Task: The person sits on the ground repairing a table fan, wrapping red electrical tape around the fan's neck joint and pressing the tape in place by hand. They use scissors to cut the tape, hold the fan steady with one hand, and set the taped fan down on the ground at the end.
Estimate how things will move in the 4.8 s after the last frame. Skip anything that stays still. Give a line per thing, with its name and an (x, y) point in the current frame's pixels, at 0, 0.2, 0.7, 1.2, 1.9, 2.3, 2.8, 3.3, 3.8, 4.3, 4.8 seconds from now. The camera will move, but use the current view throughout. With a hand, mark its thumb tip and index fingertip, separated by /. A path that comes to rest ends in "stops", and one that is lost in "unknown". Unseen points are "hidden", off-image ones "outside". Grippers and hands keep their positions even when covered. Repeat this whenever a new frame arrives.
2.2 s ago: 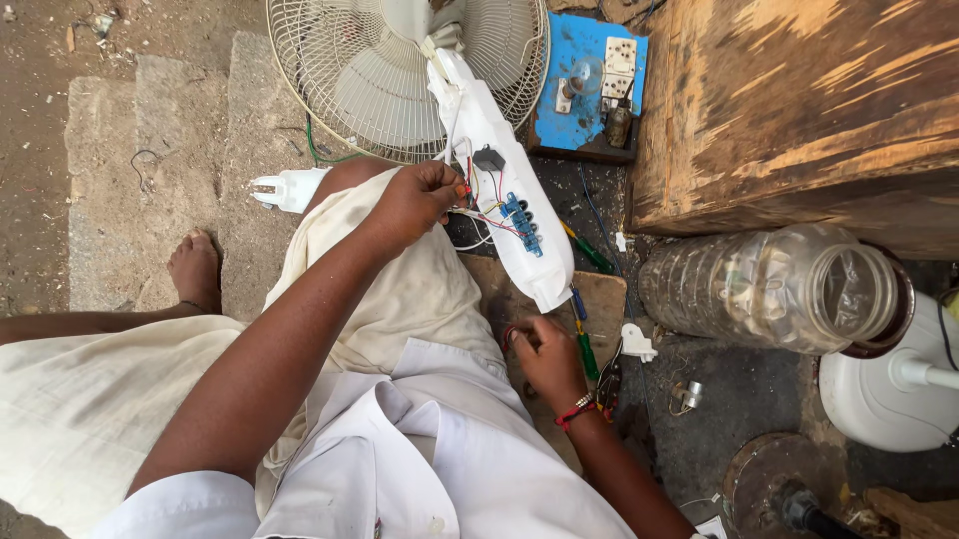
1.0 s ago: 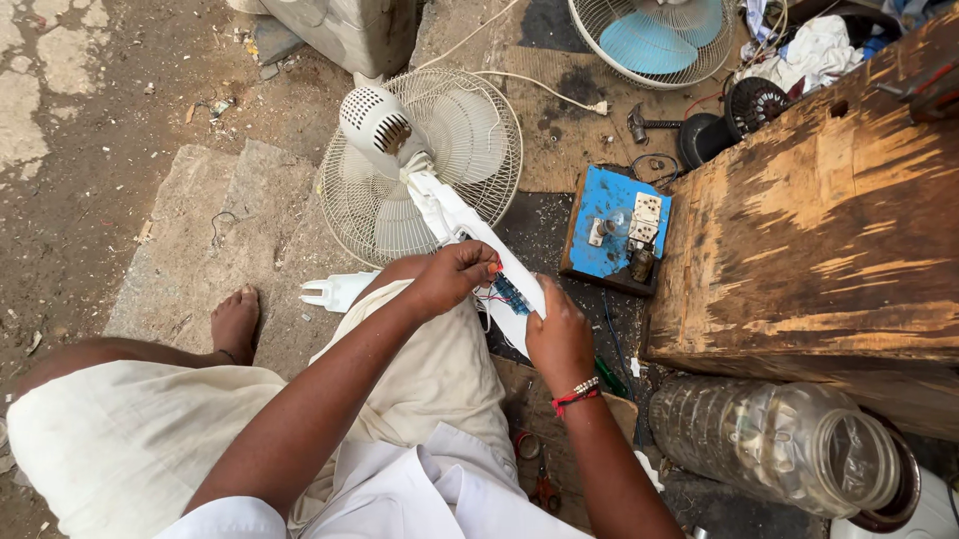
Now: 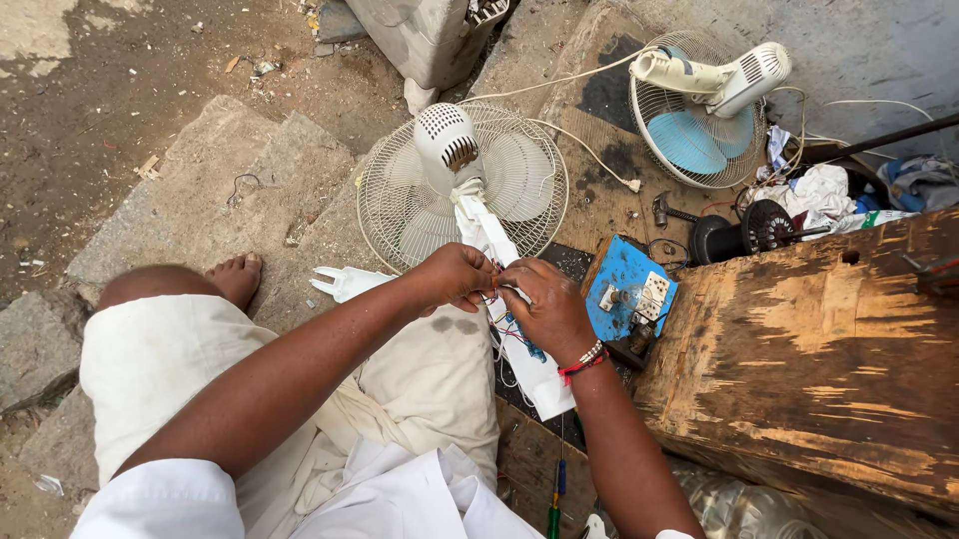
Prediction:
bundle of thin coloured fan wires: (493, 281) (495, 284) (500, 279) (504, 273) (510, 265) (507, 261) (496, 264) (485, 276) (483, 274) (484, 263) (484, 264)
small thin metal blade: (517, 293) (518, 291) hidden hidden hidden hidden (515, 269) (509, 271) (506, 264) stops
left hand: (497, 284)/(494, 285) (496, 284)/(495, 286) (498, 270)/(506, 272) (502, 281)/(496, 279) (506, 276)/(498, 270) (498, 274)/(497, 268) (495, 271)/(487, 264) (484, 278)/(484, 273) (491, 270)/(484, 272) (480, 268)/(473, 265) (478, 265)/(474, 264)
right hand: (502, 290)/(502, 280) (502, 292)/(505, 280) (510, 275)/(513, 268) (510, 274)/(514, 274) (512, 270)/(509, 270) (516, 259)/(510, 259) (505, 268)/(501, 261) (494, 275)/(496, 270) (493, 272)/(495, 266) stops

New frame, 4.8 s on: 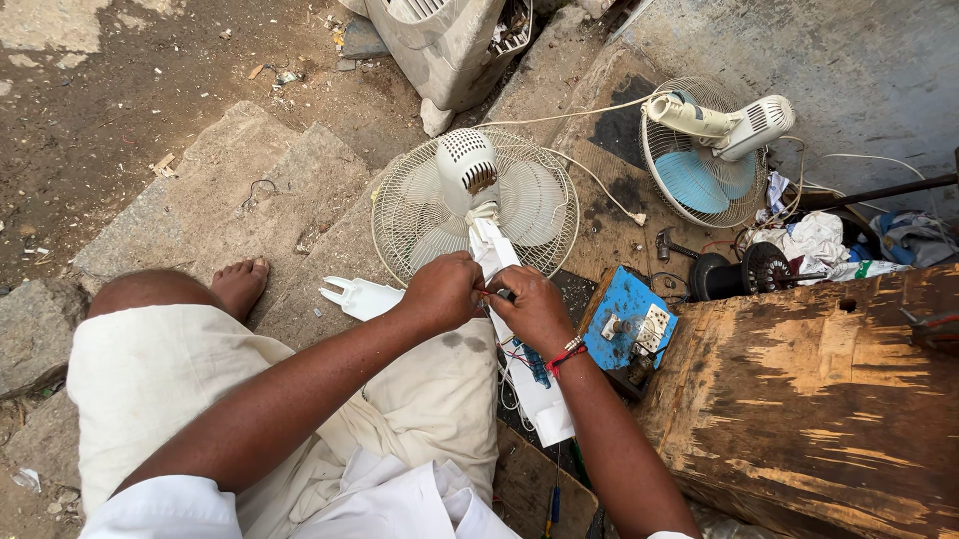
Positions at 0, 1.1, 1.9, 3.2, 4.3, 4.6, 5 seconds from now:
bundle of thin coloured fan wires: (482, 293) (481, 296) (471, 288) (450, 300) (443, 301) (436, 311) (427, 314)
small thin metal blade: (501, 293) (496, 296) (486, 294) (470, 297) (497, 366) (532, 483) hidden
left hand: (476, 294)/(472, 293) (479, 308)/(470, 299) (467, 294)/(460, 291) (447, 302)/(444, 300) (439, 306)/(442, 309) (433, 315)/(439, 314) (408, 330)/(403, 310)
right hand: (488, 297)/(492, 292) (489, 300)/(492, 296) (479, 299)/(484, 295) (461, 304)/(465, 299) (518, 374)/(511, 363) (545, 502)/(538, 488) outside/(515, 533)

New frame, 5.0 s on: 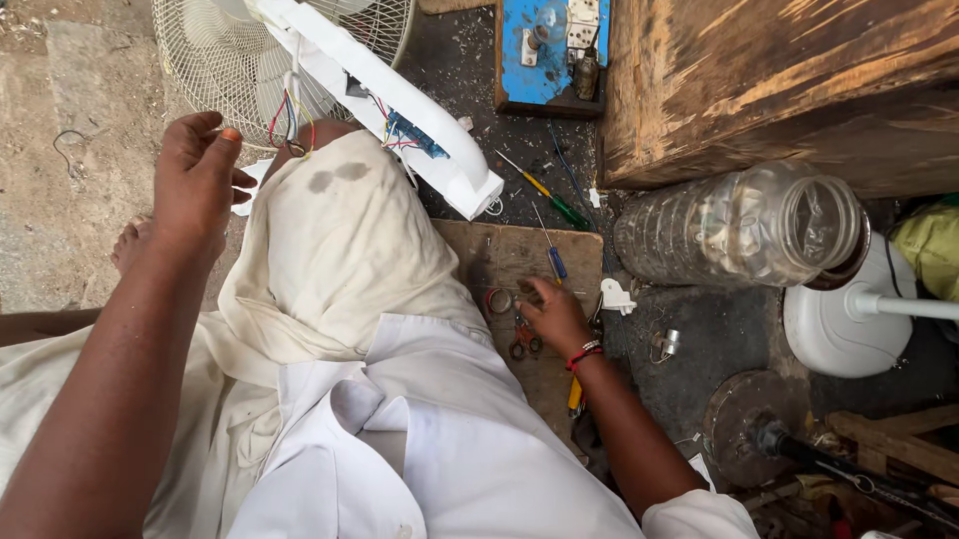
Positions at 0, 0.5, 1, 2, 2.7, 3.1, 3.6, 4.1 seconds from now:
bundle of thin coloured fan wires: (292, 118) (292, 118) (292, 118) (292, 118) (292, 118) (284, 107) (261, 87) (251, 79)
red electrical tape roll: (499, 301) (495, 293) (417, 275) (328, 235) (363, 215) (374, 213) (327, 147) (255, 79)
left hand: (233, 133)/(220, 116) (312, 230)/(305, 219) (393, 295)/(384, 276) (268, 238)/(267, 234) (290, 198)/(292, 198) (259, 140)/(252, 135) (217, 103)/(221, 104) (207, 96)/(204, 94)
right hand: (520, 303)/(525, 279) (493, 309)/(492, 277) (405, 302)/(399, 261) (307, 234)/(297, 234) (340, 203)/(332, 204) (344, 196)/(339, 194) (287, 127)/(278, 126) (213, 61)/(206, 63)

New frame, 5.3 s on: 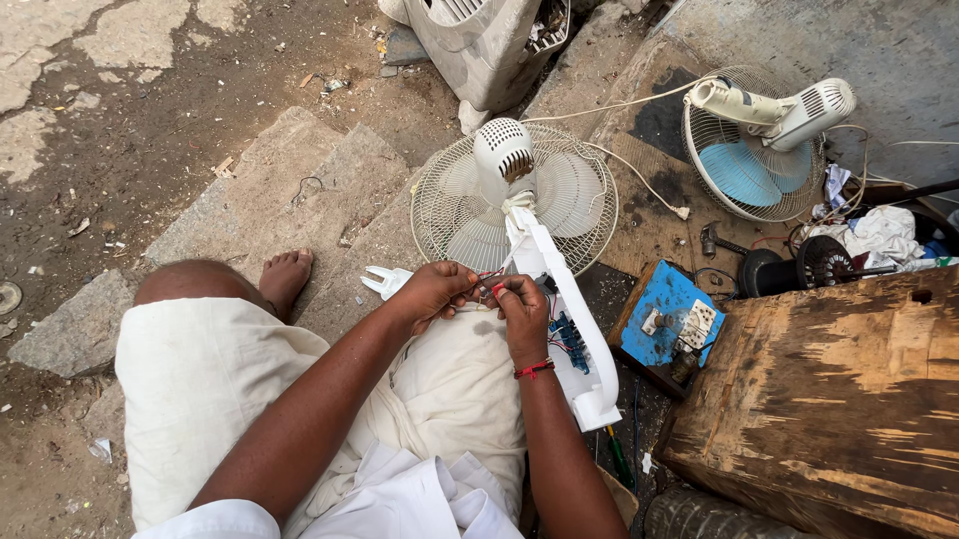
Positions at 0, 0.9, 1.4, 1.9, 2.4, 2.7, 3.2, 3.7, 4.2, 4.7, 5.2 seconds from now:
right hand: (502, 289)/(495, 287) (487, 286)/(482, 284) (483, 281)/(479, 281) (488, 283)/(482, 282) (485, 281)/(480, 281) (485, 280)/(481, 280) (486, 277)/(485, 275) (486, 276)/(485, 273) (487, 279)/(491, 274) (490, 279)/(485, 276) (499, 271)/(488, 278)

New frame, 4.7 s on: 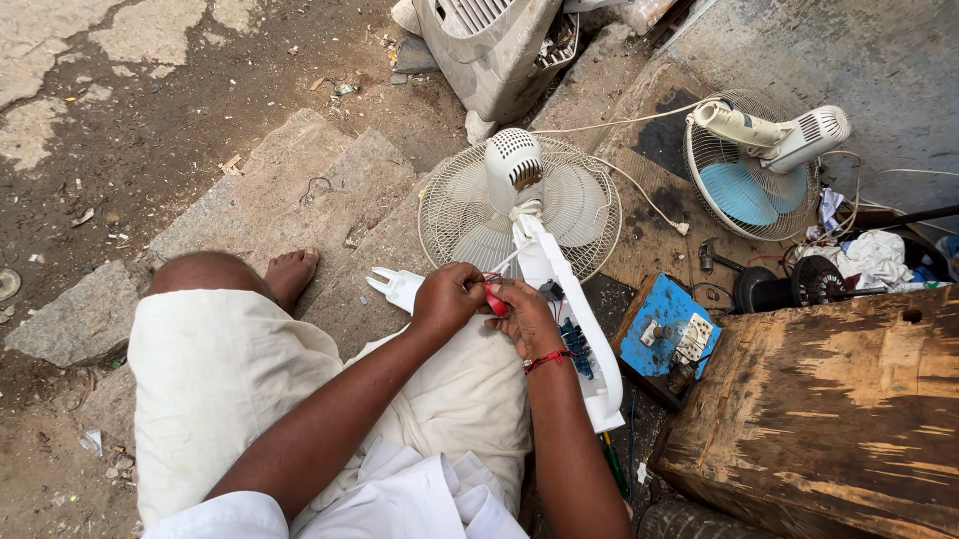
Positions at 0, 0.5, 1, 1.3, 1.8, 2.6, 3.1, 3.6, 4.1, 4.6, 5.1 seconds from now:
bundle of thin coloured fan wires: (493, 275) (496, 276) (499, 273) (505, 271) (504, 271) (502, 293) (501, 280) (494, 269) (493, 267) (497, 270) (501, 274)
red electrical tape roll: (496, 301) (502, 301) (502, 293) (505, 287) (499, 280) (501, 275) (492, 274) (487, 281) (486, 270) (486, 270) (490, 278)
left hand: (480, 287)/(477, 282) (484, 290)/(486, 285) (487, 310)/(486, 286) (493, 307)/(489, 289) (500, 299)/(485, 297) (494, 299)/(493, 288) (484, 299)/(491, 289) (489, 259)/(496, 263) (489, 281)/(485, 275) (495, 288)/(489, 284) (481, 278)/(478, 280)
right hand: (496, 286)/(491, 283) (505, 279)/(494, 285) (517, 287)/(499, 289) (503, 291)/(500, 290) stops

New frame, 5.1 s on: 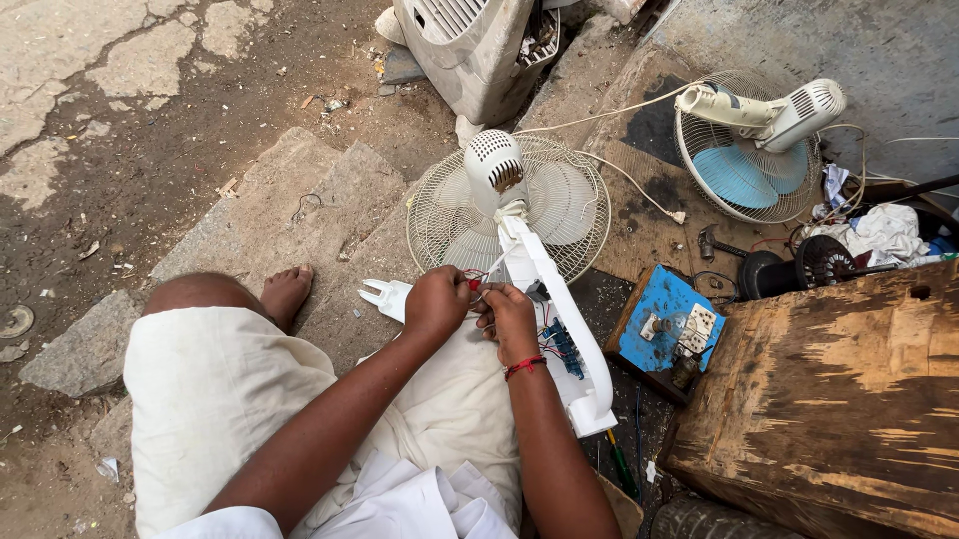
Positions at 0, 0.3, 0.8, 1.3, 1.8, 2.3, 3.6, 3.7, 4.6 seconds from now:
red electrical tape roll: (472, 284) (470, 278) (477, 283) (476, 290) (485, 310) (477, 309) (484, 320) (484, 318) (485, 295)
left hand: (463, 285)/(460, 287) (464, 276)/(461, 279) (467, 277)/(463, 282) (465, 285)/(460, 289) (468, 291)/(460, 291) (467, 292)/(458, 292) (472, 302)/(471, 294) stops
right hand: (485, 294)/(479, 292) (486, 293)/(483, 291) (476, 295)/(488, 280) (473, 291)/(482, 297) (473, 294)/(471, 294) (480, 297)/(474, 298) (484, 302)/(480, 303) (486, 302)/(481, 300) (508, 293)/(496, 295)

